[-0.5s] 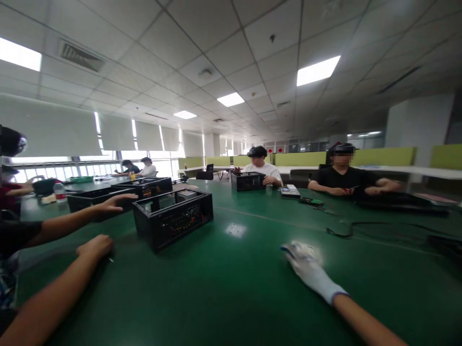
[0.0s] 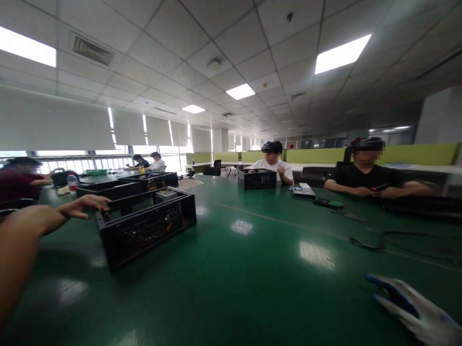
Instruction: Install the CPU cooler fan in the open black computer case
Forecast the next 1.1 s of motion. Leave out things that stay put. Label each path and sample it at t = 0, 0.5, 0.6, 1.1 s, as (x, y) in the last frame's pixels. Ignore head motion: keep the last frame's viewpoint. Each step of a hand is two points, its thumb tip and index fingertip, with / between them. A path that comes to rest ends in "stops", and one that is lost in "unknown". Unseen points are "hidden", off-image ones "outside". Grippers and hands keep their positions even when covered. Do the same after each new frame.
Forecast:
open black computer case: (257, 180) (257, 180) (257, 180) (273, 212)
left hand: (140, 250)/(156, 244) outside/(338, 343) (284, 257)/(291, 234) (271, 222)/(257, 219)

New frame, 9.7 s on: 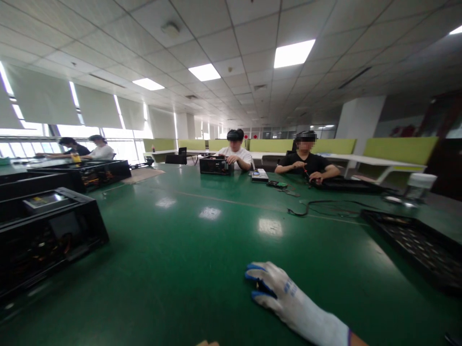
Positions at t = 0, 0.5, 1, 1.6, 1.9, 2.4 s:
open black computer case: (216, 165) (216, 165) (216, 165) (215, 188) (214, 190) outside
right hand: (256, 297)/(246, 275) (259, 290)/(250, 264) (260, 278)/(255, 256) (258, 287)/(251, 262) (260, 274)/(253, 257) (290, 237)/(289, 228)

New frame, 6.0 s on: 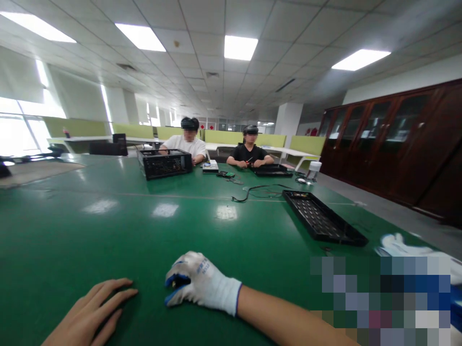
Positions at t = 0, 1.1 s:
open black computer case: (166, 162) (139, 202)
right hand: (163, 311)/(165, 287) (203, 231)/(203, 222)

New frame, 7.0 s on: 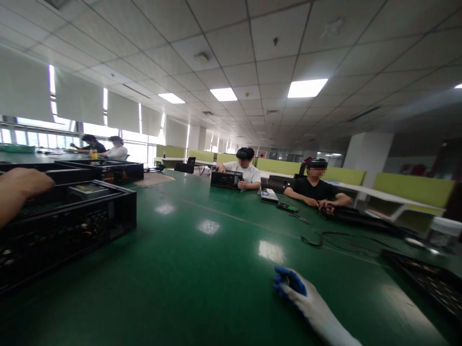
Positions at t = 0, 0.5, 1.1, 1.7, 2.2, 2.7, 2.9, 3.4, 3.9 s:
open black computer case: (227, 180) (227, 180) (227, 180) (227, 180) (227, 180) (231, 208) (238, 248) (217, 318) (220, 338)
round CPU cooler fan: hidden hidden hidden hidden hidden hidden (224, 237) (199, 280) (203, 250)
right hand: (283, 280)/(277, 271) (281, 290)/(275, 278) (278, 296)/(273, 281) (281, 287)/(275, 274) (287, 279)/(284, 265) (286, 288)/(278, 270) (293, 275)/(286, 262) (310, 303)/(304, 280) (262, 268)/(259, 242)

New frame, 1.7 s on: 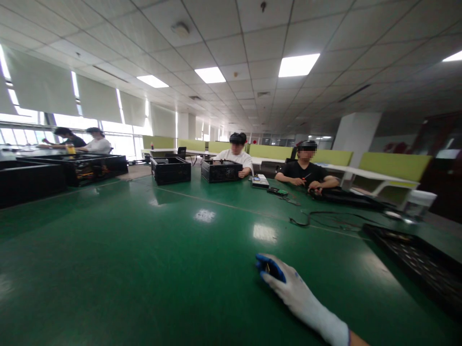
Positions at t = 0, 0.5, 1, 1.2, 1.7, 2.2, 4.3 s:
open black computer case: (221, 171) (221, 171) (215, 196) (214, 239) (193, 312) (188, 339) (188, 339)
round CPU cooler fan: hidden hidden hidden (201, 228) (177, 275) (172, 245) hidden
left hand: (198, 315)/(208, 313) (217, 271)/(225, 245) (218, 198)/(211, 197) (223, 248)/(211, 236) (164, 300)/(194, 262) (149, 288)/(195, 228) unknown
right hand: (266, 271)/(261, 258) (272, 262)/(271, 249) (273, 270)/(265, 253) (279, 258)/(273, 246) (292, 284)/(289, 262) (240, 258)/(238, 231) (250, 238)/(243, 236)

